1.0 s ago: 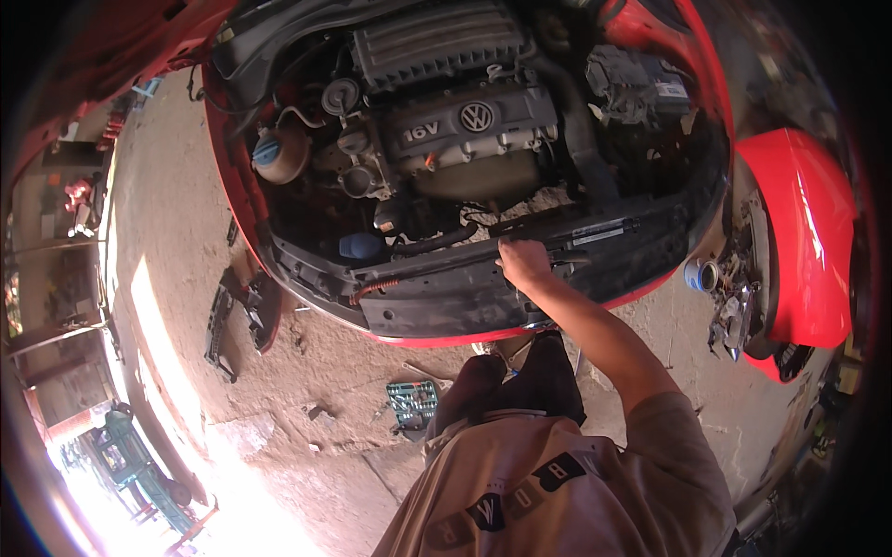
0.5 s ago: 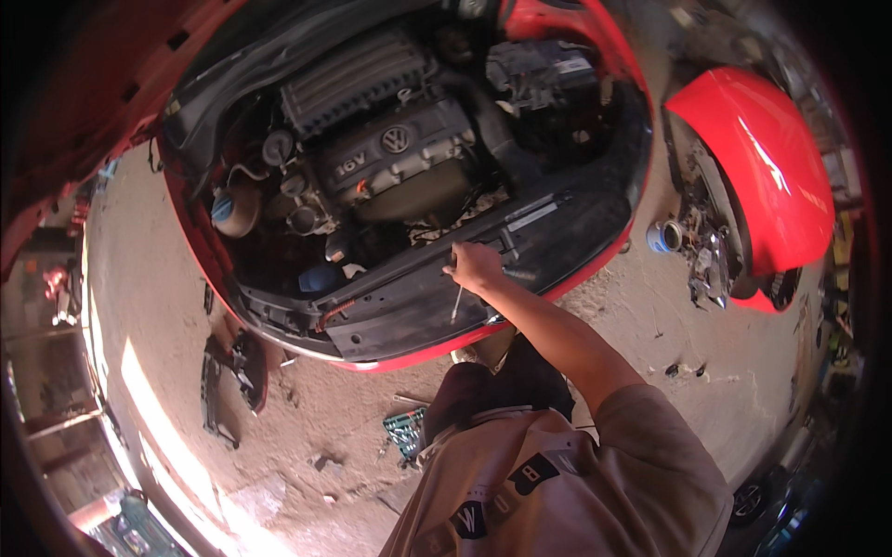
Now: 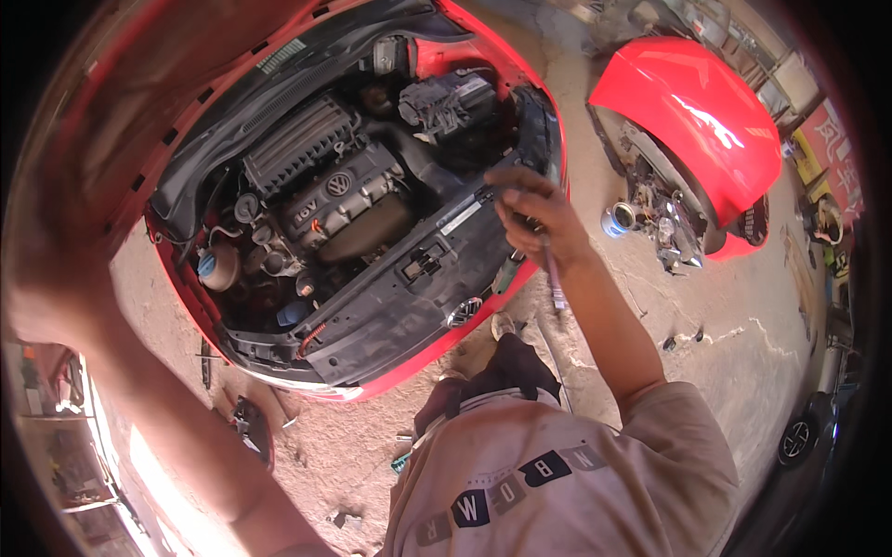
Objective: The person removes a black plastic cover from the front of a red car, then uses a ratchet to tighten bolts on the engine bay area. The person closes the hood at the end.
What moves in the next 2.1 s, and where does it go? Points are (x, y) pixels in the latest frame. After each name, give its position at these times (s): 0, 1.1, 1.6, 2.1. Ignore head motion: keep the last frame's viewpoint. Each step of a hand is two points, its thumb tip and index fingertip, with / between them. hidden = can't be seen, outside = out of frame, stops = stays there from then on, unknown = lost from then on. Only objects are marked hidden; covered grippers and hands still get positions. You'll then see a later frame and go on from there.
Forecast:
red car hood: (146, 91) (364, 214) (361, 231) (352, 236)
ratchet wrench with extension: (551, 269) (488, 339) (547, 325) (600, 359)
left hand: (71, 181)/(61, 156) (369, 363)/(357, 372) (350, 356)/(379, 347) (361, 341)/(384, 356)
right hand: (500, 193)/(476, 182) (476, 290)/(478, 286) (528, 289)/(524, 287) (598, 322)/(594, 315)

